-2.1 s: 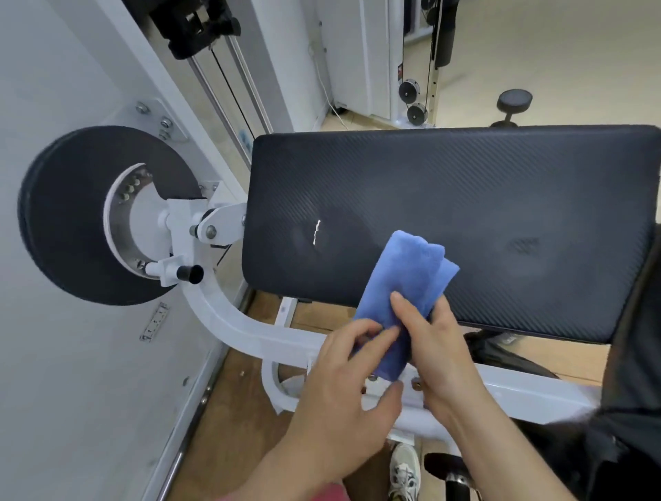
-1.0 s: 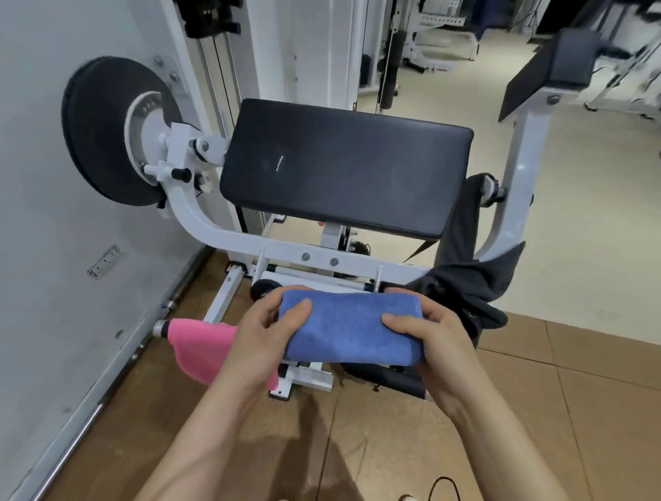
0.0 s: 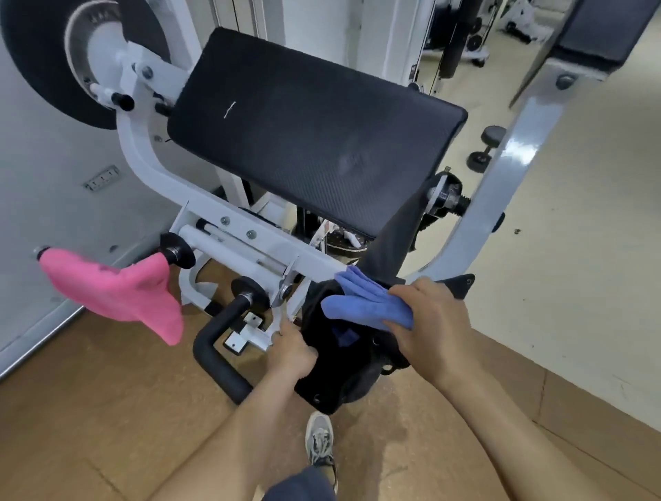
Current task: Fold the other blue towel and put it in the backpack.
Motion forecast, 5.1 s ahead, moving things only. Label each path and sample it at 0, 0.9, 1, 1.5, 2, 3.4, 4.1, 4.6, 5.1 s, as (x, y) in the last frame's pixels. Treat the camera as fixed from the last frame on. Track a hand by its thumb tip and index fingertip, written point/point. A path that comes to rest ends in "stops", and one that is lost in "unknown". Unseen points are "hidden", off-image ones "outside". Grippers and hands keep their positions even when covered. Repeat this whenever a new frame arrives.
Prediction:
blue towel: (370, 304) (486, 244) (443, 271) (477, 196) (485, 133) (382, 199) (396, 206) (377, 267) (366, 239)
black backpack: (349, 346) (449, 336) (465, 327) (492, 290) (443, 274) (364, 301) (370, 295) (383, 290) (383, 288)
left hand: (310, 347)/(285, 323) (333, 242)/(347, 247) (336, 237)/(347, 243) (411, 191)/(388, 181) (412, 119)/(426, 120) (275, 244)/(268, 240) (316, 197)/(304, 201) (307, 172)/(328, 184) (312, 180)/(325, 182)
right hand: (393, 320)/(388, 305) (480, 233)/(474, 208) (453, 264)/(441, 246) (465, 183)/(452, 177) (476, 184)/(436, 183) (387, 247)/(375, 246) (418, 223)/(405, 200) (400, 273)/(394, 280) (372, 244)/(366, 241)

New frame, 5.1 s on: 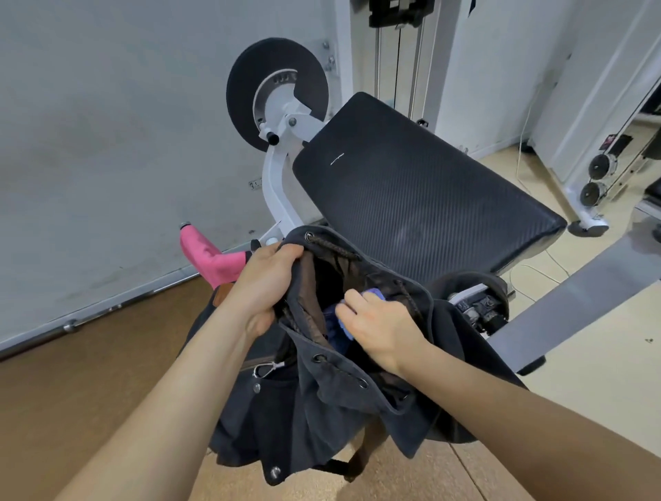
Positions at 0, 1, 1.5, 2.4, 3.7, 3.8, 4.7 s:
blue towel: (349, 315) (349, 358) (349, 380) stops
black backpack: (325, 367) (354, 383) (383, 414) (386, 392) (383, 402) (385, 409) (372, 400)
left hand: (303, 249)/(315, 254) (398, 317)/(430, 315) (306, 417)/(309, 421) (288, 374)/(285, 364) (278, 365)/(279, 348) (304, 374)/(308, 352) (326, 413)/(347, 413)
right hand: (362, 322)/(353, 317) (385, 250)/(370, 245) (402, 319)/(418, 329) (355, 346)/(357, 323) (355, 324)/(359, 323) (352, 328)/(358, 330) (376, 357)/(362, 335)

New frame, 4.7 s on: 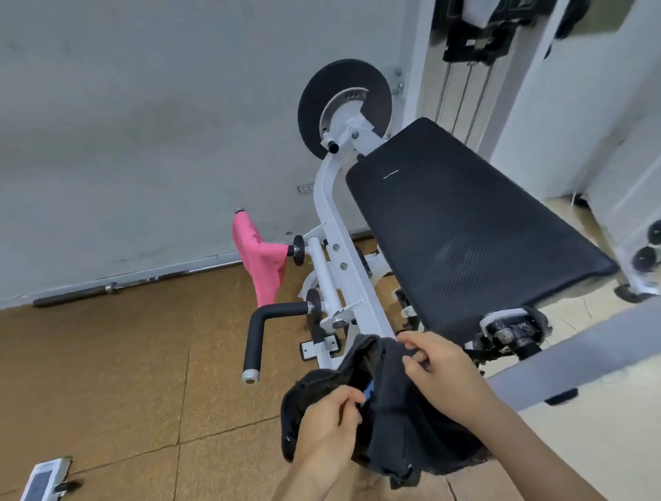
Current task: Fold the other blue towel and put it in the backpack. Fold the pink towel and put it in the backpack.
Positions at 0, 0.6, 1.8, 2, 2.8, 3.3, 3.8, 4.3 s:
black backpack: (382, 413) (416, 397) stops
pink towel: hidden hidden (548, 254) (548, 254) (536, 238) (592, 192) outside outside
left hand: (349, 398)/(369, 402) (539, 339)/(588, 352) outside (650, 270)/(639, 268) (569, 250)/(566, 245) (598, 191)/(595, 194) outside outside
right hand: (406, 356)/(395, 333) outside outside outside (561, 226)/(560, 238) (601, 166)/(592, 164) outside outside

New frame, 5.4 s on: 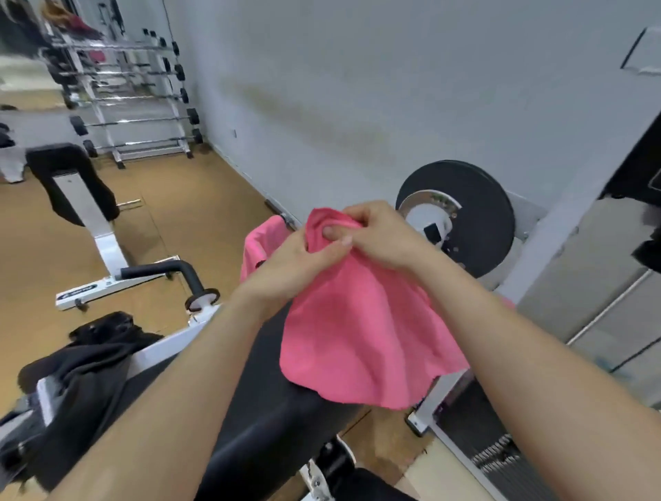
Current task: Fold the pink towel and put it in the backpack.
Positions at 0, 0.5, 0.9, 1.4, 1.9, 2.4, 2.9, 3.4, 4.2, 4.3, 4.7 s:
pink towel: (362, 320) (319, 326) (259, 193) (280, 349) (275, 384) (296, 374) (294, 381) (269, 376) (304, 352) (304, 347) (332, 329)
left hand: (351, 239)/(351, 229) (181, 220)/(193, 230) (107, 228)/(119, 204) outside/(141, 480) outside (417, 330)/(397, 314) (428, 332)/(429, 298) (419, 271)/(409, 285) (462, 299)/(457, 292) (462, 290)/(455, 284) (286, 362)/(278, 349)
right hand: (327, 232)/(339, 245) (362, 291)/(363, 287) (337, 195)/(336, 185) (393, 326)/(385, 324) (375, 363)/(364, 348) (428, 308)/(423, 309) (431, 304)/(397, 299) (355, 272)/(350, 279) (365, 247)/(356, 243) (368, 252)/(360, 243) (287, 287)/(287, 291)

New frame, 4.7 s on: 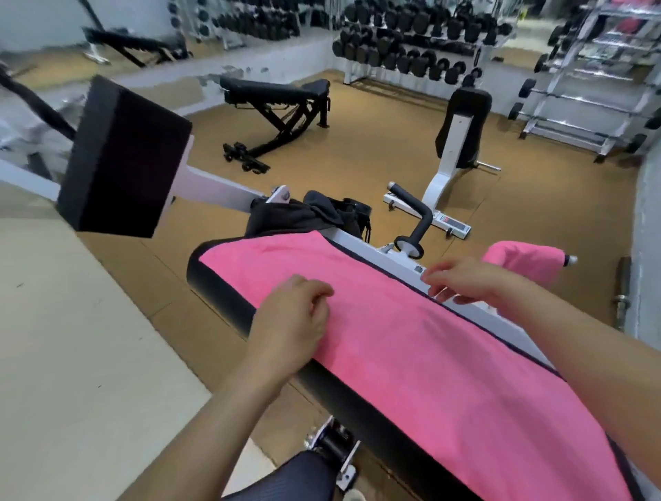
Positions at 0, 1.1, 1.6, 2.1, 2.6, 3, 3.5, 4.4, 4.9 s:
pink towel: (413, 356) (346, 326) (440, 367) (433, 365) (433, 372) (432, 372) (437, 379) (452, 267) (400, 274)
left hand: (321, 294)/(335, 286) (220, 234)/(223, 226) (368, 255)/(381, 248) outside/(606, 497) outside outside outside (405, 195)/(415, 190) (335, 234)/(342, 240)
right hand: (424, 279)/(423, 283) (309, 227)/(307, 226) (413, 228)/(405, 234) (571, 344)/(540, 336) (566, 370)/(543, 359) (573, 383)/(549, 363) (538, 371)/(520, 354) (597, 228)/(578, 217) (490, 347)/(486, 337)

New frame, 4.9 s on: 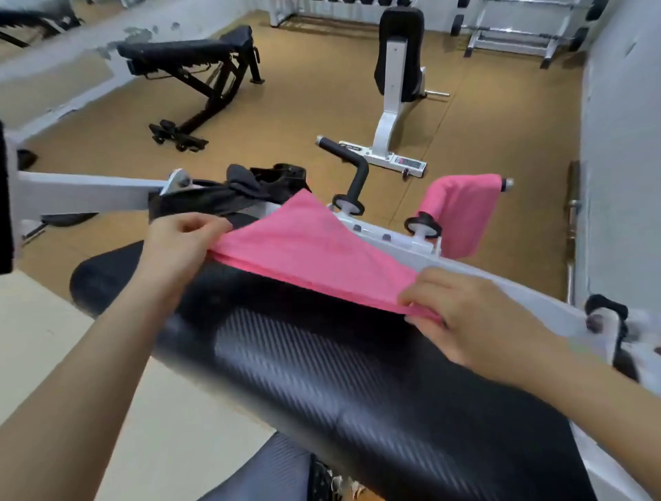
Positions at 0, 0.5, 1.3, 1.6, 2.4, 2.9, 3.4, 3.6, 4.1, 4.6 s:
pink towel: (315, 251) (310, 300) (278, 327) (277, 331) (282, 328) (280, 322) (285, 318) (281, 320) (233, 386) (225, 384)
left hand: (226, 223)/(234, 229) (207, 284)/(204, 270) (341, 435)/(338, 411) (330, 428)/(340, 417) (176, 306)/(154, 293) (164, 301)/(131, 295) (180, 340)/(214, 313) (166, 331)/(182, 324) outside/(206, 482) (133, 495)/(163, 446)
right hand: (408, 316)/(403, 307) (371, 382)/(363, 378) (355, 420)/(332, 414) (370, 411)/(352, 408) (362, 418)/(343, 405) (372, 419)/(347, 412) (362, 402)/(336, 381) (376, 393)/(350, 376) (414, 368)/(392, 385) (411, 342)/(392, 355)

